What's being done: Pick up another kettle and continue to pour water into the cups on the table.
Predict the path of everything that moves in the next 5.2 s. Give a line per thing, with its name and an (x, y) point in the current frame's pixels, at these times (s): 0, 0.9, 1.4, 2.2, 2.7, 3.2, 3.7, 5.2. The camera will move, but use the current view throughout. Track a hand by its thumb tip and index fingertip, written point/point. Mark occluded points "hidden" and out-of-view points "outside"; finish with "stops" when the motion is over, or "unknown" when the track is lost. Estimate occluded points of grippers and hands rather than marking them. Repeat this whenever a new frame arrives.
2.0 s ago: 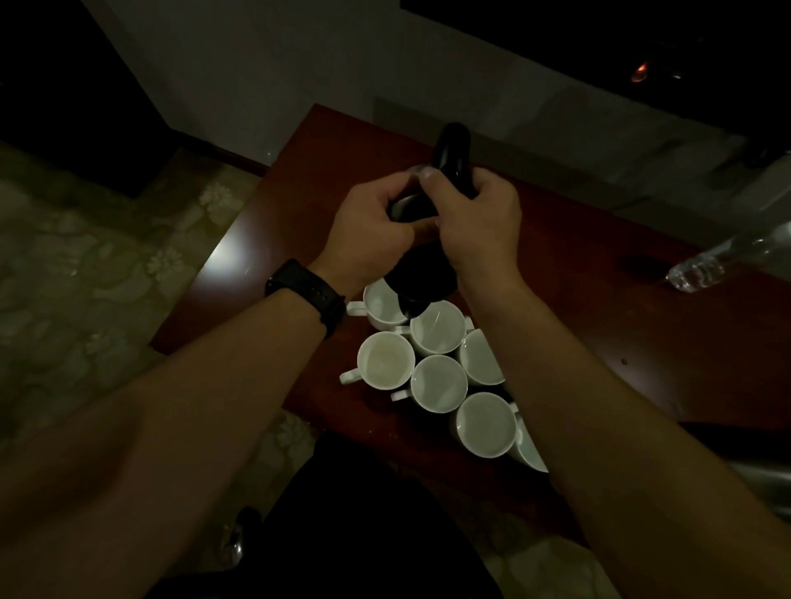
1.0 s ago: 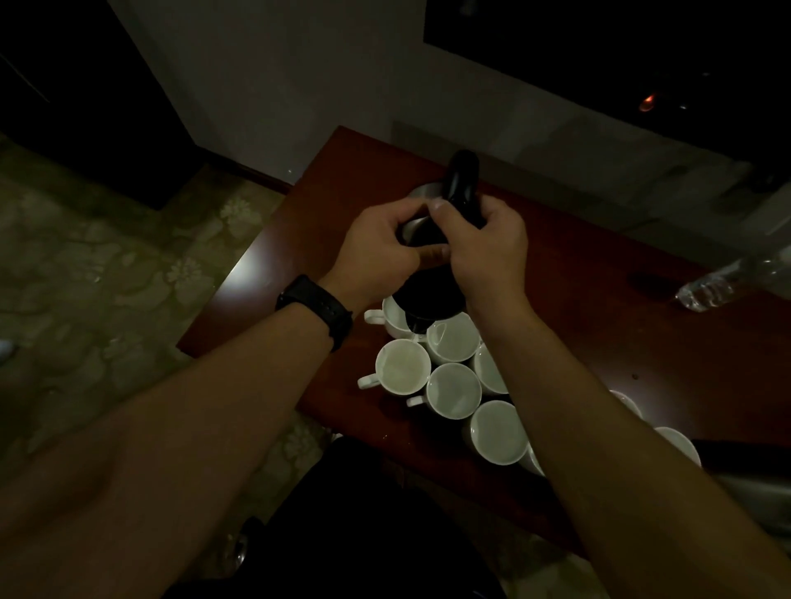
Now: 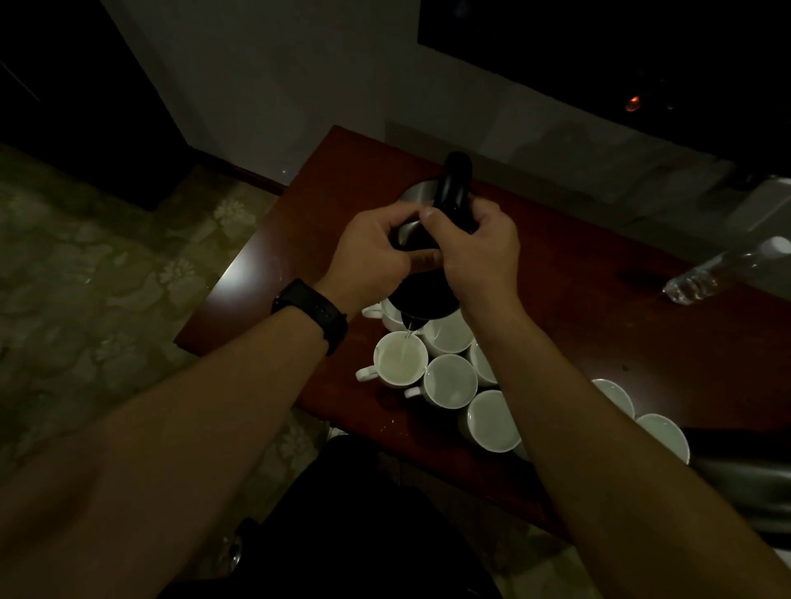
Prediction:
left hand: (440, 252)/(439, 219) (440, 256)/(433, 215) (433, 261)/(429, 215) (430, 263)/(422, 221) (428, 269)/(423, 225) stops
right hand: (424, 205)/(435, 203) (429, 196)/(427, 210) (427, 196)/(427, 218) (422, 204)/(421, 214) (422, 210)/(423, 219) (425, 214)/(423, 225) (429, 213)/(429, 218) (432, 207)/(428, 221)

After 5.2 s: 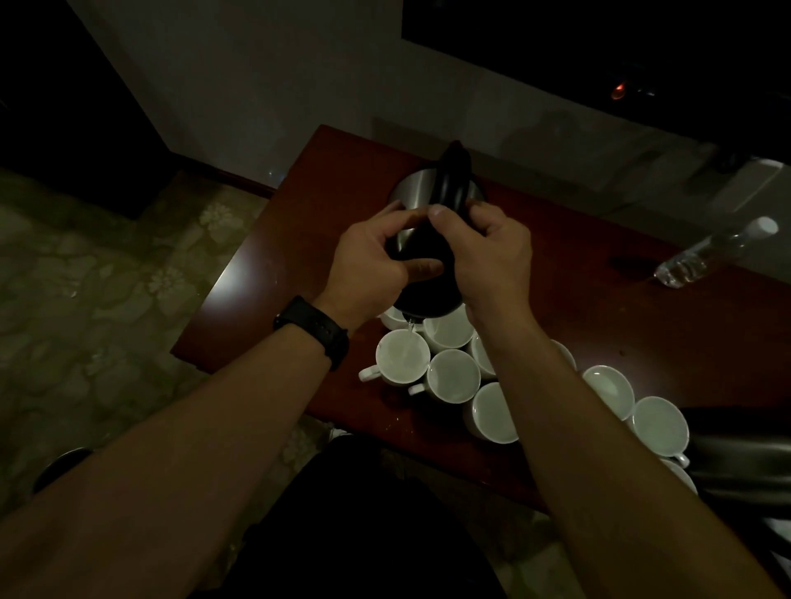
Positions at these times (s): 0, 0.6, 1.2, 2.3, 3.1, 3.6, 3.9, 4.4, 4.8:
left hand: (433, 270)/(425, 218) (435, 268)/(427, 216) (429, 274)/(422, 219) (427, 288)/(423, 224) (424, 297)/(416, 227) (424, 302)/(417, 233) (424, 304)/(418, 234) (430, 304)/(423, 234) (423, 308)/(417, 237)
right hand: (431, 204)/(428, 218) (432, 203)/(431, 215) (423, 211)/(423, 215) (423, 227)/(421, 237) (418, 241)/(418, 243) (419, 247)/(420, 246) (422, 251)/(424, 255) (428, 252)/(433, 256) (422, 255)/(425, 254)

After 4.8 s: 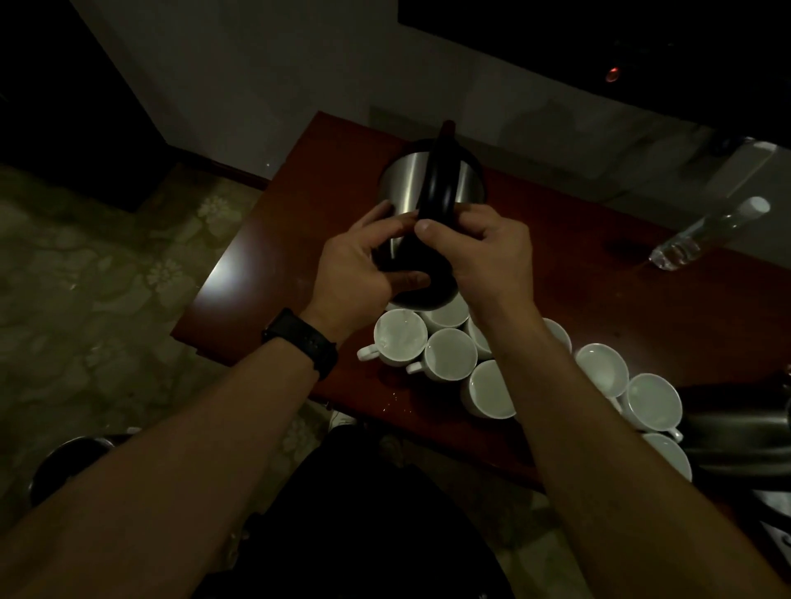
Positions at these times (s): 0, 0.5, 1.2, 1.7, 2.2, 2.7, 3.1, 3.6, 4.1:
steel kettle with black lid and handle: (430, 216) (435, 218) (484, 194) (496, 183) (502, 182) (500, 185) (503, 187) (505, 185) (503, 180)
left hand: (420, 280)/(414, 209) (426, 271)/(423, 201) (486, 216)/(488, 171) (484, 226)/(484, 176) (488, 230)/(488, 179) (483, 237)/(488, 184) (484, 243)/(488, 189) (488, 247)/(490, 189) (481, 246)/(483, 188)
right hand: (418, 223)/(421, 224) (425, 212)/(427, 215) (491, 159)/(497, 171) (491, 167)/(494, 164) (495, 170)/(497, 168) (495, 175)/(494, 175) (497, 182)/(495, 180) (491, 189)/(495, 191) (494, 191)/(495, 182)

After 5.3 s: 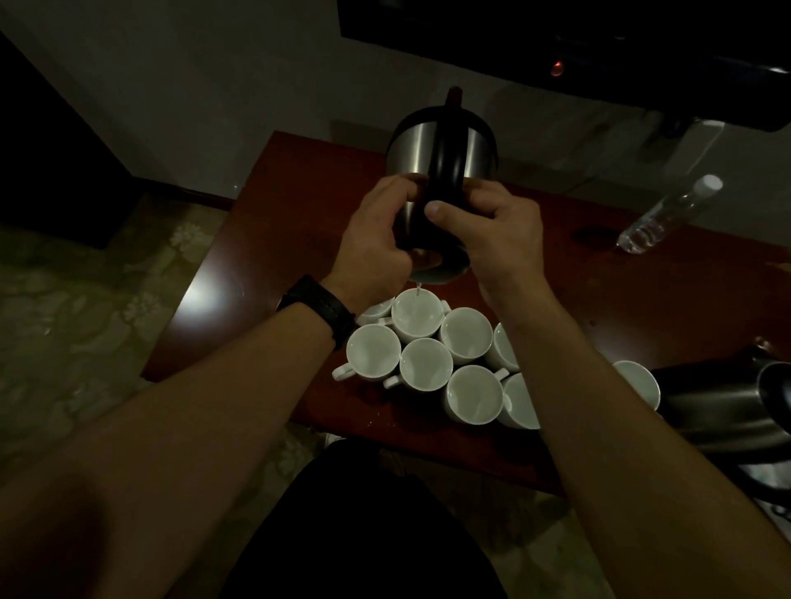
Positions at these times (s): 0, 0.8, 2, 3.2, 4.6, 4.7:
steel kettle with black lid and handle: (441, 188) (446, 187) (507, 200) (696, 295) (739, 306) (741, 306)
left hand: (428, 256)/(423, 201) (437, 251)/(433, 196) (514, 186)/(520, 145) (780, 273)/(775, 245) outside outside
right hand: (429, 208)/(434, 200) (441, 198)/(445, 190) (530, 129)/(521, 149) outside/(786, 265) outside outside

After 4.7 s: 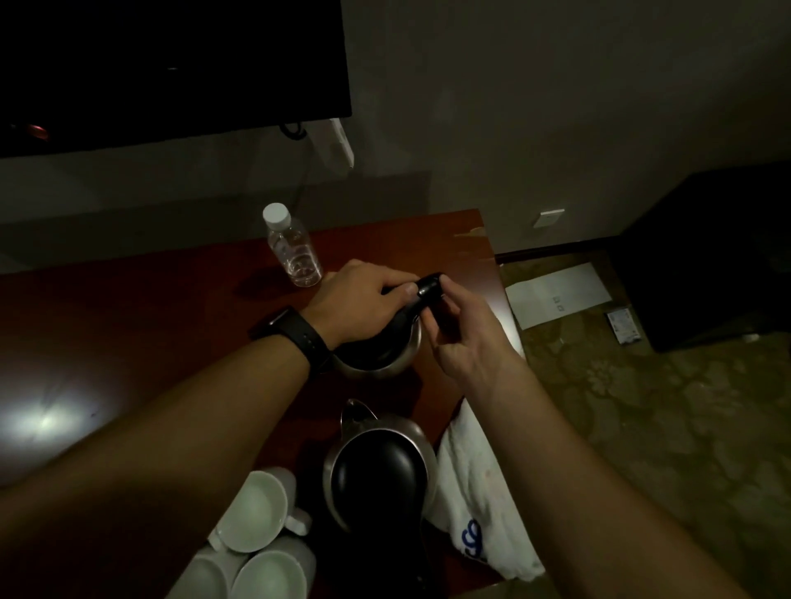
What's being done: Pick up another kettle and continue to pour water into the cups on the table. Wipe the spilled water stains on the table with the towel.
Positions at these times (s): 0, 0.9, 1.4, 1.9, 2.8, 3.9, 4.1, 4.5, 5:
steel kettle with black lid and handle: (376, 335) (391, 352) (380, 350) stops
white towel with blue logo: (480, 500) (480, 500) (480, 500) (511, 476) (494, 530) (405, 583) (404, 586) outside outside
left hand: (412, 282)/(427, 280) (471, 307)/(472, 286) (576, 481)/(573, 420) (526, 509)/(492, 455) (505, 591)/(472, 533) outside/(368, 588) outside/(372, 593) outside/(360, 595) outside
right hand: (432, 279)/(421, 282) (491, 368)/(496, 364) (547, 499)/(566, 462) (550, 488)/(543, 434) (515, 558)/(505, 469) outside/(426, 556) outside/(418, 541) outside/(398, 553) outside/(372, 566)

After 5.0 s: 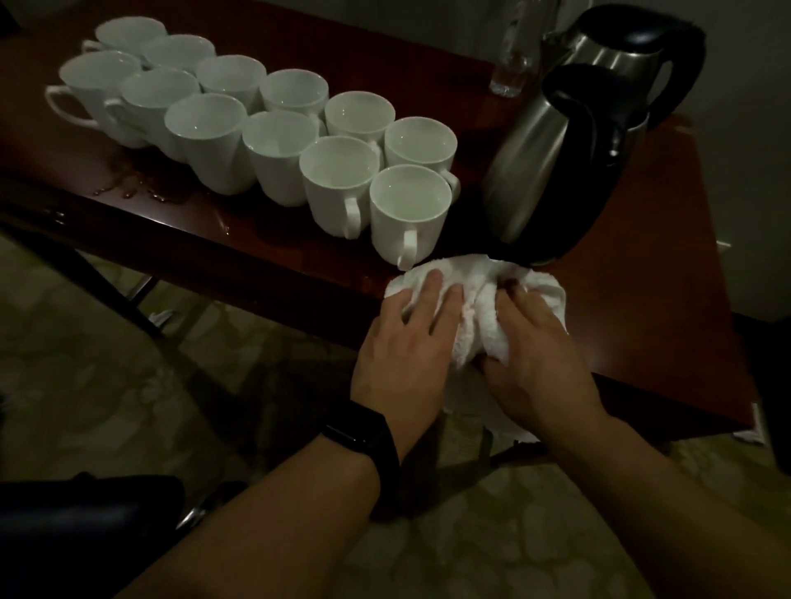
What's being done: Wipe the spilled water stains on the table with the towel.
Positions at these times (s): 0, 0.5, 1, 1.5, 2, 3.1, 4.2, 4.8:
white towel with blue logo: (477, 327) (456, 319) (436, 317) (413, 317) (387, 315) (317, 293) (266, 267) (234, 253)
left hand: (440, 357)/(455, 278) (421, 357)/(436, 271) (391, 370)/(417, 285) (350, 371)/(384, 297) (321, 365)/(357, 288) (278, 321)/(305, 244) (233, 296)/(249, 220) (205, 282)/(217, 204)
right hand: (474, 345)/(487, 282) (453, 333)/(462, 279) (439, 335)/(451, 284) (415, 348)/(440, 280) (383, 344)/(412, 280) (311, 323)/(352, 259) (254, 298)/(294, 232) (224, 283)/(261, 212)

